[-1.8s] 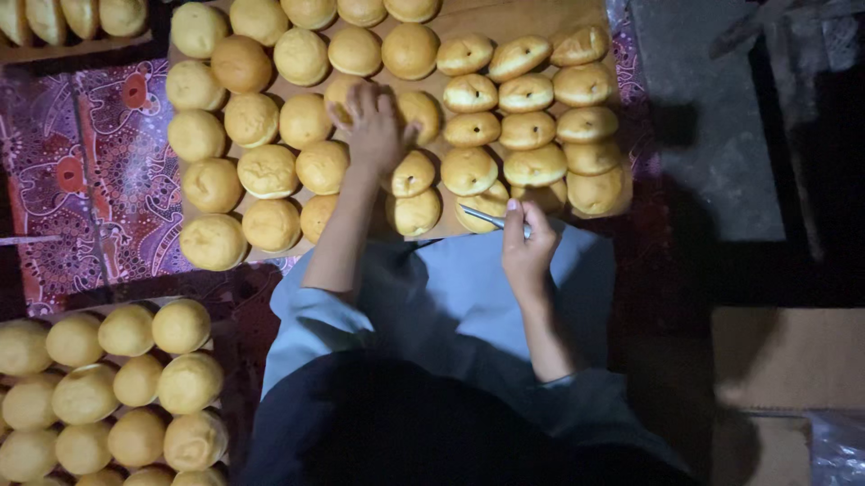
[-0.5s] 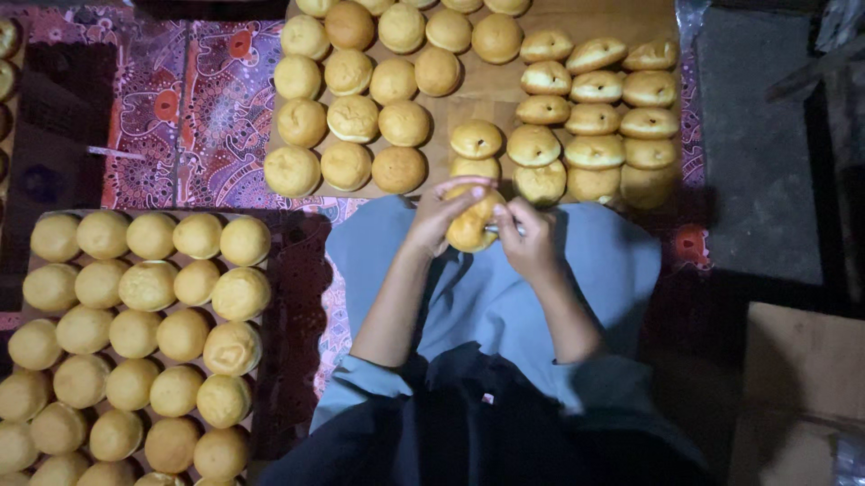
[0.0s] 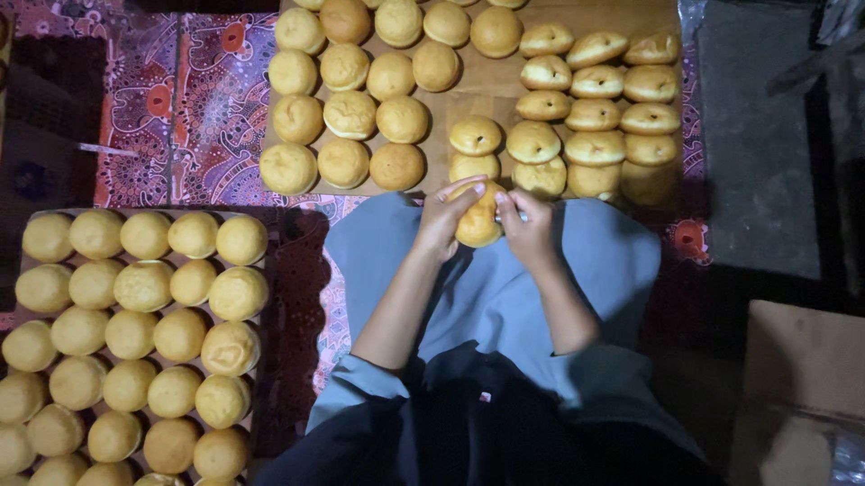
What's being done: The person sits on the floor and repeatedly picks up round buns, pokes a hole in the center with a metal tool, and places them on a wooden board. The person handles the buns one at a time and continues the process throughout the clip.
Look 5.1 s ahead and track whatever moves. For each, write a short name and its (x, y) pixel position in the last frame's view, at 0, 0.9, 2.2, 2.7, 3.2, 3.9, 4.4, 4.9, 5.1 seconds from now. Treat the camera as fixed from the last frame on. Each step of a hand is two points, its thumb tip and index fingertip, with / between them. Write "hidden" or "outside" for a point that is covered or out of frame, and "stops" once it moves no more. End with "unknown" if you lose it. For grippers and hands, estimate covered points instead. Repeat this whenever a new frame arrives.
thin metal poking tool: (508, 219) (523, 207) (555, 192) (547, 179) (497, 196) (491, 227) (506, 227) (514, 215) (514, 211)
round golden bun: (477, 216) (489, 206) (477, 102) stops
round golden bun: (496, 31) (496, 31) (496, 31) (505, 33) (447, 173) (458, 218) (472, 231) (477, 225) (478, 216)
left hand: (479, 187)/(485, 177) (501, 238)/(490, 172) (499, 71)/(493, 69) (512, 50)/(488, 16) (424, 147)/(435, 137) (455, 196)/(459, 184) (477, 201)/(481, 192) (475, 193)/(480, 185) (469, 186)/(474, 178)
right hand: (497, 194)/(497, 207) (512, 181)/(513, 192) (577, 174)/(569, 188) (568, 163)/(559, 176) (503, 200)/(508, 196) (498, 211)/(504, 227) (500, 203)/(503, 215) (488, 199)/(491, 214) (499, 188)/(501, 198)

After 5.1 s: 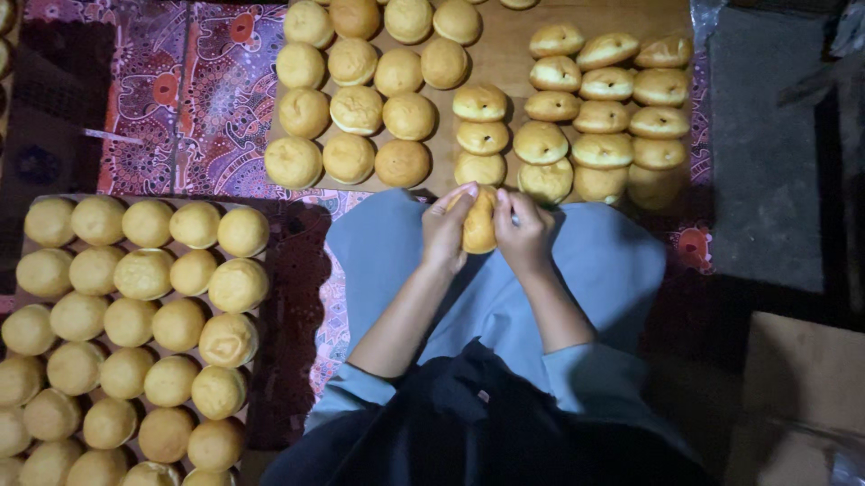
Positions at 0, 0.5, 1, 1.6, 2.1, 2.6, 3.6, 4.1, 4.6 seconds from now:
thin metal poking tool: (514, 217) (532, 204) (586, 193) (582, 186) (564, 188) (502, 208) (500, 228) (514, 233) (530, 227)
round golden bun: (478, 221) (491, 186) (501, 78) stops
round golden bun: (519, 1) (519, 1) (519, 1) (519, 1) (529, 3) (447, 169) (471, 205) (482, 228) (490, 221)
left hand: (470, 191)/(476, 184) (494, 219)/(502, 157) (499, 96)/(521, 60) outside (536, 13)/outside (433, 148)/(429, 137) (470, 185)/(472, 171) (491, 200)/(498, 193) (492, 195)/(492, 185)
right hand: (500, 194)/(502, 204) (555, 189)/(553, 193) (612, 178)/(599, 195) (607, 171)/(596, 185) (585, 171)/(578, 184) (510, 214)/(514, 210) (507, 225)/(515, 232) (509, 209)/(515, 223) (519, 199)/(519, 211)

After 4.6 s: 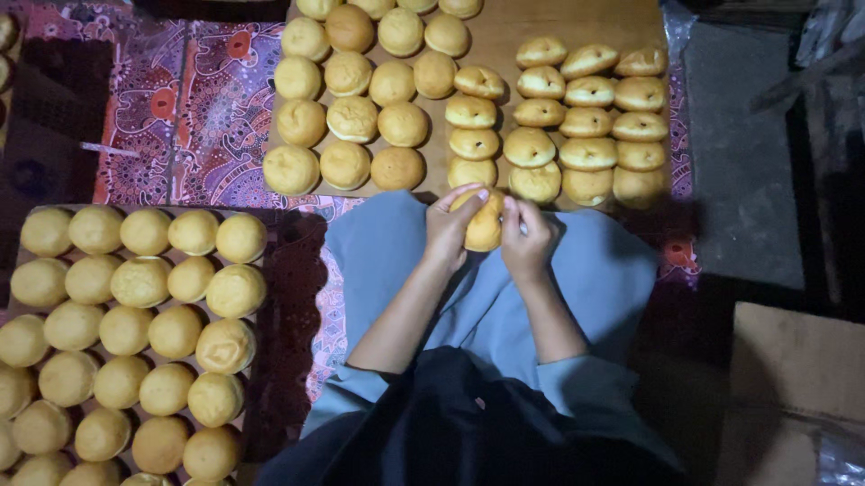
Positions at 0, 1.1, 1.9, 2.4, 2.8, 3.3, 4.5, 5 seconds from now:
thin metal poking tool: (520, 225) (521, 204) (550, 187) (537, 195) (539, 201) (493, 203) (489, 220) (493, 227)
round golden bun: (481, 221) (488, 207) (498, 58) (491, 60) stops
round golden-brown bun: (397, 169) (397, 169) (397, 169) (397, 169) (397, 169) (407, 173) (440, 195) (453, 213)
left hand: (483, 195)/(482, 186) (482, 177)/(488, 175) (487, 64)/(498, 44) (481, 105)/(476, 79) (402, 92)/(399, 91) (423, 188)/(394, 146) (426, 172)/(422, 162) (464, 193)/(462, 178)
right hand: (510, 199)/(510, 210) (513, 177)/(512, 185) (572, 175)/(564, 185) (558, 181)/(552, 189) (564, 189)/(552, 200) (512, 187)/(506, 198) (500, 216)/(503, 220) (493, 200)/(493, 213)

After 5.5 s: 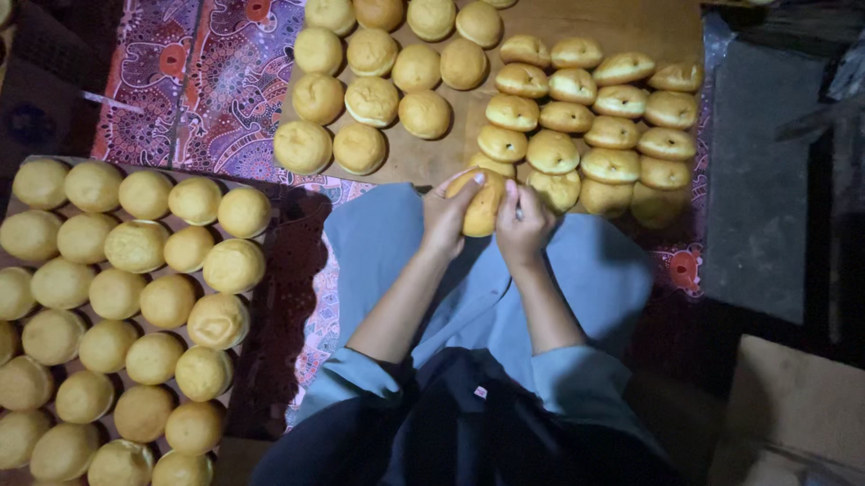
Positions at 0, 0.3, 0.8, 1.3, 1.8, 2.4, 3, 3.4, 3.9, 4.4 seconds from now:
thin metal poking tool: (519, 212) (526, 210) (519, 209) (528, 214) (522, 209) (535, 197) (504, 197) (493, 202) (481, 228) (481, 230)
round golden-brown bun: (478, 203) (485, 208) (482, 218) (487, 219) (484, 197) (441, 169) (434, 172) stops
round golden bun: (424, 113) (424, 113) (424, 113) (424, 113) (424, 113) (424, 113) (435, 124) (416, 143) (436, 201) (451, 220)
left hand: (476, 177)/(479, 172) (477, 177)/(486, 173) (483, 186)/(491, 188) (490, 184)/(498, 182) (495, 219)/(481, 176) (444, 194)/(460, 148) (437, 127)/(404, 114) (402, 152)/(407, 131) (420, 177)/(433, 162) (458, 197)/(465, 191)
right hand: (509, 183)/(508, 191) (525, 183)/(519, 191) (502, 188)/(502, 201) (508, 194)/(509, 214) (510, 183)/(512, 198) (557, 177)/(549, 193) (522, 182)/(519, 192) (500, 203)/(501, 203) (492, 227)/(496, 230) (477, 211)/(481, 222)

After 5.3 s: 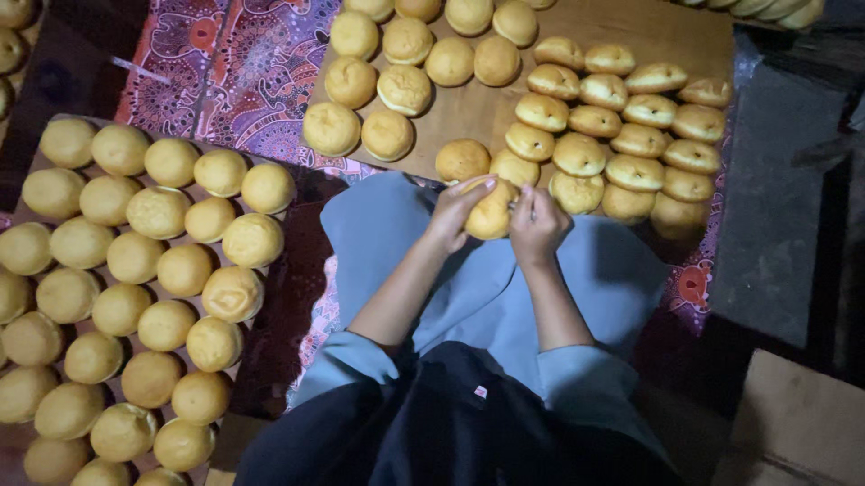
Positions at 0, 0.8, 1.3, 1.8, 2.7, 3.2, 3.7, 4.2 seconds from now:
thin metal poking tool: (518, 207) (530, 203) (579, 193) (571, 179) (519, 202) (521, 211) (529, 208) hidden
round golden bun: (489, 209) (492, 192) (474, 132) (476, 124) stops
round golden bun: (496, 61) (496, 61) (496, 61) (506, 60) (479, 170) (477, 177) (494, 195) (500, 202)
left hand: (489, 183)/(497, 177) (511, 216)/(490, 168) (465, 147)/(481, 117) (505, 54)/(484, 26) (458, 147)/(471, 141) (460, 149)/(470, 145) (507, 178)/(511, 170) (495, 174)/(498, 169)
right hand: (521, 189)/(517, 186) (522, 178)/(521, 184) (611, 176)/(593, 192) (586, 177)/(579, 181) (528, 206)/(532, 207) (535, 209)/(537, 213) (518, 188)/(519, 201) (530, 179)/(528, 186)

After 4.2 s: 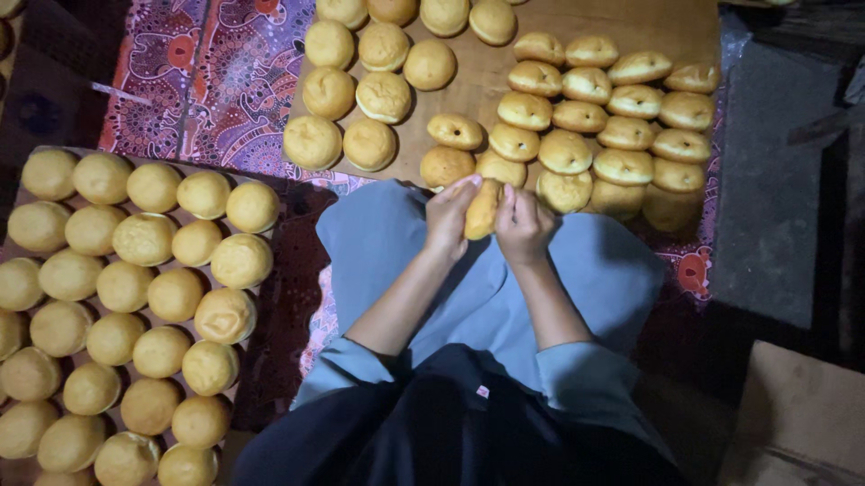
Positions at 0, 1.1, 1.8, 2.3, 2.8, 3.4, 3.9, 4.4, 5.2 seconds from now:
thin metal poking tool: hidden (577, 198) (586, 192) (558, 179) (506, 193) (506, 211) (514, 201) (533, 197) (563, 190)
round golden bun: (482, 209) (456, 107) (470, 102) stops
round golden bun: (492, 20) (492, 20) (492, 20) (487, 43) (457, 166) (472, 202) (478, 200) (480, 200) (496, 153)
left hand: (476, 182)/(480, 176) (450, 132)/(462, 86) (490, 21)/(485, 14) (489, 44)/(470, 14) (448, 141)/(451, 127) (487, 180)/(491, 170) (484, 173)/(487, 170) (482, 175)/(485, 171) (497, 176)/(510, 121)
right hand: (509, 186)/(508, 193) (603, 184)/(588, 198) (613, 179)/(596, 195) (579, 168)/(570, 176) (512, 196)/(515, 193) (507, 189)/(508, 204) (503, 176)/(504, 184) (504, 172)/(505, 184) (588, 174)/(579, 181)

